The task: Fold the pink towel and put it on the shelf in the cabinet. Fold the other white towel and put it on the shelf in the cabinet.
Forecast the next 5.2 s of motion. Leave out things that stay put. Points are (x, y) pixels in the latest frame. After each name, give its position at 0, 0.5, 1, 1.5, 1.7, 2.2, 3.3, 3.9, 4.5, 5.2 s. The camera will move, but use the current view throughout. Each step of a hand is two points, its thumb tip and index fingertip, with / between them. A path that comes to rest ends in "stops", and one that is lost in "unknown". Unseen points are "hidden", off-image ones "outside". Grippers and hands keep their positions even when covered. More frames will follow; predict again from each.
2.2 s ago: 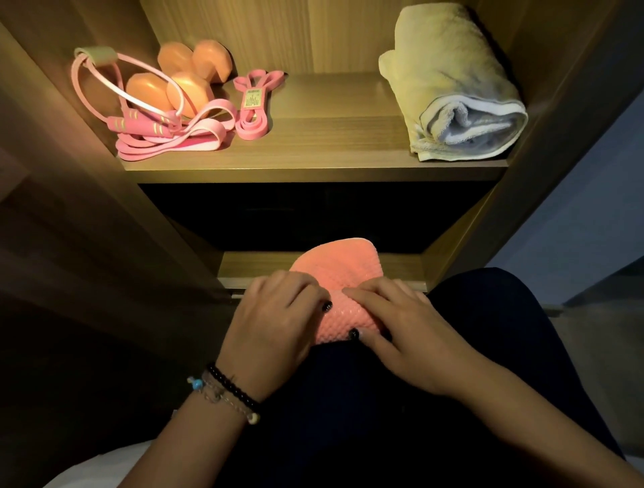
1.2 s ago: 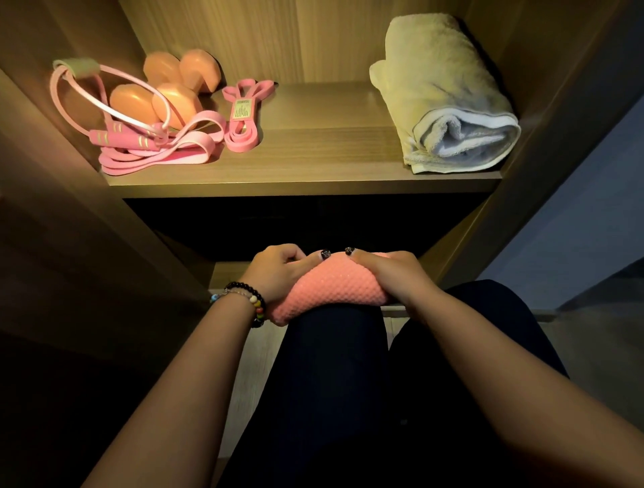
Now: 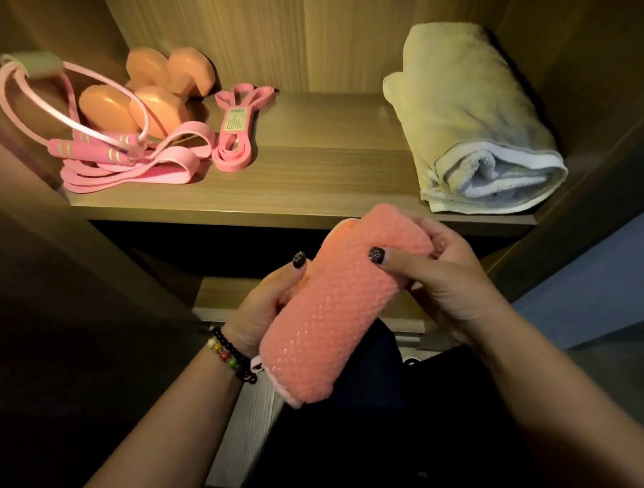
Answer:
small pink towel: (337, 302) (325, 156) (334, 104) (331, 84) (332, 82) (343, 73) stops
left hand: (314, 268)/(324, 284) (316, 145)/(314, 163) (330, 139)/(326, 120) (335, 146)/(322, 119) (333, 147)/(320, 120) (314, 177)/(289, 116) outside unknown
right hand: (370, 269)/(377, 217) (366, 149)/(372, 119) (360, 113)/(355, 92) (370, 95)/(345, 51) (371, 97)/(348, 40) (392, 143)/(366, 65) outside unknown

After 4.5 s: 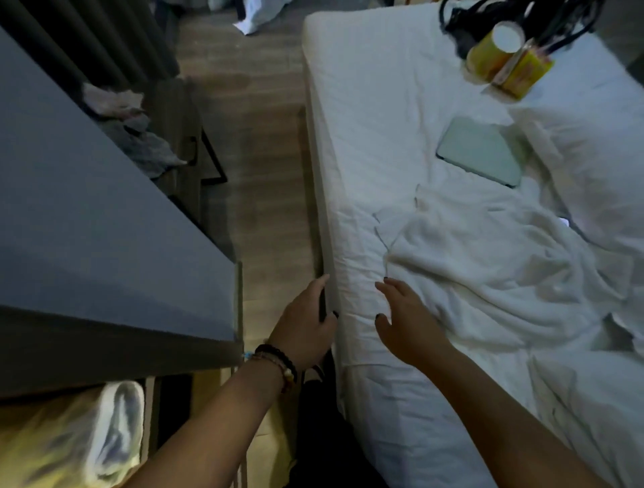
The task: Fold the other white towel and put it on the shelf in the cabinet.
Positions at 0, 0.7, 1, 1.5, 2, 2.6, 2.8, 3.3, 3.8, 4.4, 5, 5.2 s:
white towel with gold embroidery: (498, 267) (498, 267) (496, 269) (417, 281) (267, 375) (90, 366) outside outside outside outside outside outside
left hand: (337, 307)/(331, 270) (386, 286)/(380, 262) (381, 294)/(375, 268) (340, 313)/(336, 284) (157, 365)/(157, 336) outside outside outside outside outside outside outside
right hand: (377, 314)/(375, 279) (410, 319)/(411, 289) (426, 281)/(425, 282) (328, 262)/(319, 267) (80, 349)/(87, 346) (57, 307)/(59, 313) outside/(5, 320) outside outside outside outside outside

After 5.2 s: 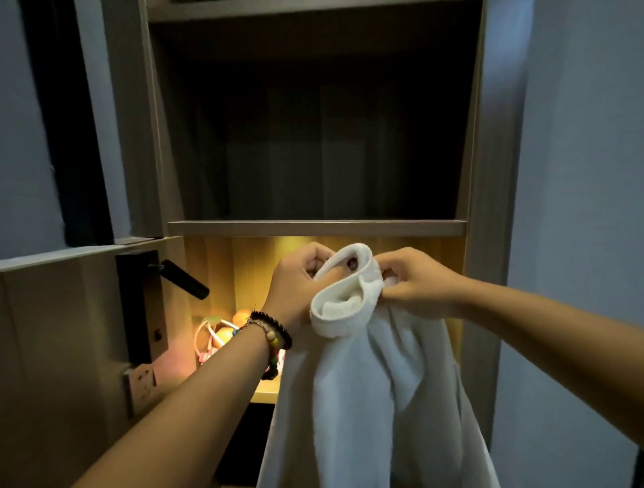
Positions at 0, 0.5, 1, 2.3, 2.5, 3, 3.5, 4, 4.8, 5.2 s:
white towel with gold embroidery: (367, 387) (399, 368) (392, 373) outside outside outside outside outside outside outside
left hand: (354, 274)/(345, 265) (305, 363)/(298, 367) (276, 324)/(285, 332) (272, 378)/(296, 383) (288, 386)/(288, 389) (353, 455)/(357, 446) (362, 460)/(361, 411) (308, 437)/(309, 438) (357, 444)/(366, 450) (345, 451)/(343, 410)
right hand: (353, 295)/(349, 287) (422, 252)/(419, 249) (420, 278)/(416, 276) (373, 458)/(384, 462) (402, 444)/(393, 444) (383, 456)/(380, 433) (393, 462)/(376, 451) outside (395, 481)/outside (431, 466)/(434, 471)

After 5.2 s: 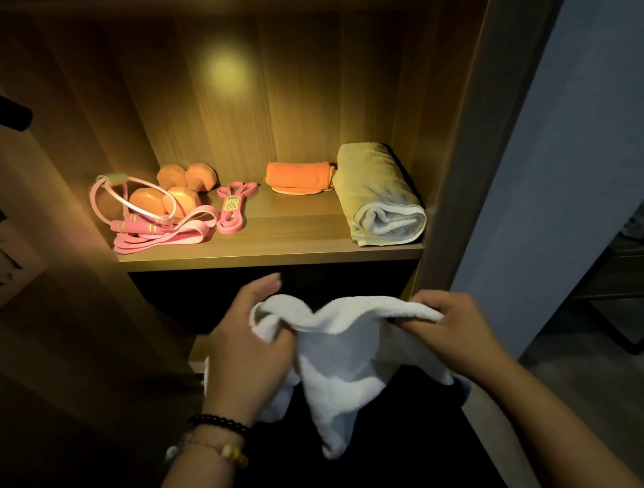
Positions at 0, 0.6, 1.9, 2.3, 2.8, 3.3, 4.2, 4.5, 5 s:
white towel with gold embroidery: (337, 357) (335, 361) (337, 350) (356, 360) (342, 362) (344, 361) (349, 352) (350, 348) (346, 362)
left hand: (290, 319)/(285, 273) (318, 318)/(335, 309) (280, 316)/(284, 305) (331, 338)/(331, 299) (302, 357)/(288, 362) (290, 353)/(290, 357) (319, 372)/(325, 348) (317, 388)/(325, 349) (331, 397)/(328, 359)
right hand: (398, 319)/(401, 325) (349, 340)/(375, 337) (439, 330)/(418, 325) (404, 304)/(390, 294) (355, 387)/(366, 338) (355, 416)/(360, 396) (334, 372)/(337, 382) (328, 379)/(329, 384) (365, 375)/(350, 373)

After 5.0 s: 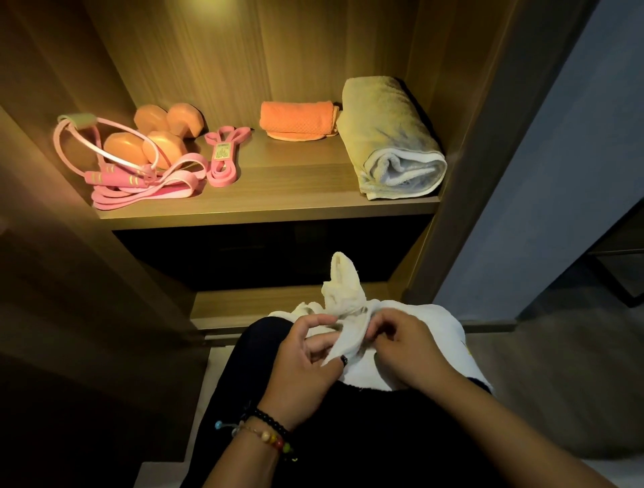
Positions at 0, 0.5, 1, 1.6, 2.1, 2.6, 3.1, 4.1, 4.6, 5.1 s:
white towel with gold embroidery: (357, 327) (389, 303) (338, 60) outside (330, 116) (304, 188) (291, 212) (286, 200) (305, 184) (364, 156)
left hand: (341, 363)/(338, 325) (341, 246)/(349, 231) outside outside outside outside outside outside outside outside
right hand: (377, 339)/(361, 338) (341, 264)/(345, 245) outside outside (356, 91)/(382, 106) (402, 260)/(402, 254) (455, 262)/(455, 259) (266, 139)/(277, 147) (369, 146)/(368, 154) (409, 37)/(408, 16)

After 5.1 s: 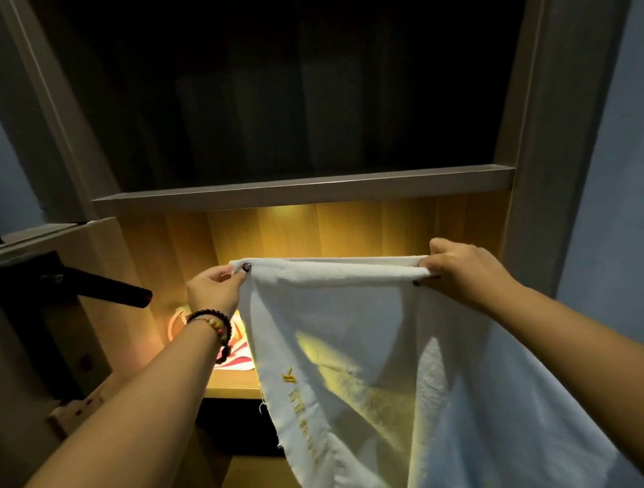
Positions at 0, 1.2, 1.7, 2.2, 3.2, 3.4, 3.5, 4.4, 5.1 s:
white towel with gold embroidery: (397, 377) (363, 464) (324, 466) (288, 471) (309, 459) (331, 446) (339, 446) outside outside
left hand: (246, 266)/(233, 264) (334, 338)/(333, 346) (275, 320)/(280, 326) (240, 329)/(241, 331) (286, 318)/(288, 323) (281, 320)/(282, 319) (279, 323)/(278, 325) (384, 407)/(376, 427) (347, 485)/(311, 475)
right hand: (424, 292)/(422, 280) (377, 369)/(381, 354) (381, 447)/(379, 412) outside/(402, 461) outside (454, 477)/outside (472, 479)/outside outside outside

